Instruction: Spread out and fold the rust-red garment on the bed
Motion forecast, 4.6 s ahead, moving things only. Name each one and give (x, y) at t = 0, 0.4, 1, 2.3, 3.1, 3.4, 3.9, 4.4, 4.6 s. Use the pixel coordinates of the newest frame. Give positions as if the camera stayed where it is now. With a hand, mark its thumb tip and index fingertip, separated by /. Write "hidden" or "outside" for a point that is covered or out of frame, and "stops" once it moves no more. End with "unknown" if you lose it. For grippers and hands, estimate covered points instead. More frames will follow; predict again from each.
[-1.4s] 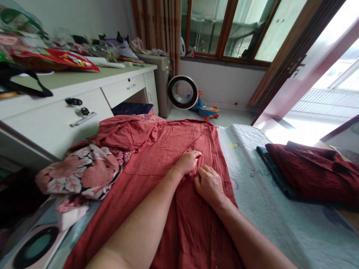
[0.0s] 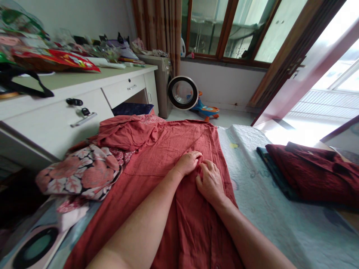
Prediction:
right hand: (200, 175)/(197, 169) (199, 174)/(198, 174) (199, 174)/(198, 177) (206, 169)/(202, 163) (210, 166)/(205, 162) (207, 168)/(203, 161) (207, 169)/(203, 161) (207, 167)/(203, 162) (208, 166)/(203, 161)

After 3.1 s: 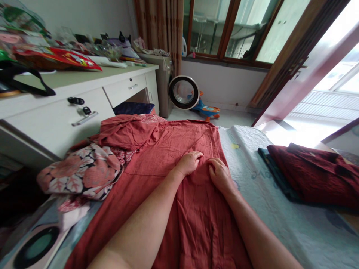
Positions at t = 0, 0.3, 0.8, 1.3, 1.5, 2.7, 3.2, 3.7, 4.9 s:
right hand: (211, 166)/(206, 163) (208, 169)/(204, 161) (208, 170)/(204, 161) (208, 167)/(204, 162) (209, 167)/(204, 162) (207, 168)/(204, 160) (207, 168)/(204, 160) (208, 168)/(203, 165) (210, 171)/(206, 174)

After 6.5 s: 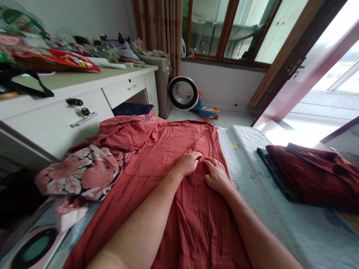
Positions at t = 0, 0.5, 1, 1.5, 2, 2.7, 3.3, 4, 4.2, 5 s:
right hand: (208, 175)/(202, 162) (207, 175)/(201, 162) (206, 176)/(201, 162) (207, 177)/(201, 162) (204, 170)/(202, 160) (200, 171)/(201, 161) (203, 170)/(199, 164) stops

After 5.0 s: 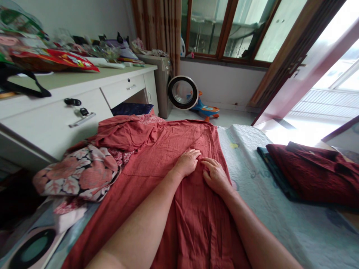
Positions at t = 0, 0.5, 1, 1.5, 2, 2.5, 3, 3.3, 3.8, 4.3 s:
left hand: (197, 160)/(202, 155) (197, 160)/(199, 151) (198, 160)/(199, 152) (198, 160)/(197, 151) (198, 161)/(197, 151) (198, 161)/(198, 151) (198, 161)/(195, 150) stops
right hand: (205, 170)/(198, 163) (209, 169)/(203, 169) (202, 168)/(203, 157) (203, 167)/(211, 157) (210, 167)/(216, 157) (212, 151)/(207, 145) (201, 153)/(201, 146) (200, 153)/(206, 145) (200, 153)/(198, 144) (199, 154)/(196, 147)

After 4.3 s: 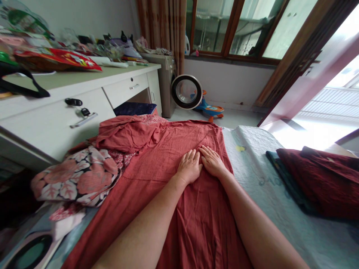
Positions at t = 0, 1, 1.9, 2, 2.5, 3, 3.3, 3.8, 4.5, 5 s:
left hand: (201, 164)/(198, 153) (202, 165)/(201, 153) (200, 164)/(201, 147) (201, 164)/(201, 148) (202, 165)/(201, 153) (201, 165)/(198, 152) (200, 165)/(197, 152) (201, 163)/(198, 152) (201, 165)/(198, 154) (202, 157)/(203, 149)
right hand: (202, 157)/(199, 149) (206, 154)/(209, 147) (204, 157)/(200, 149) (204, 157)/(200, 149) (204, 155)/(205, 147) stops

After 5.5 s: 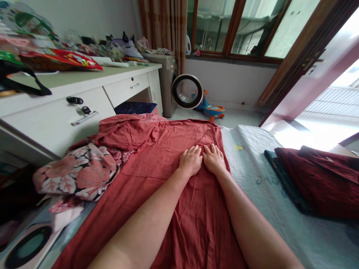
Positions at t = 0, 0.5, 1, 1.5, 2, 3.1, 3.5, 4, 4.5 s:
right hand: (203, 153)/(205, 146) (205, 153)/(200, 146) (205, 153)/(205, 145) (205, 153)/(209, 145) (207, 152)/(216, 145) (207, 152)/(210, 146) (207, 152)/(214, 147) (208, 153)/(203, 147) (208, 153)/(210, 144)

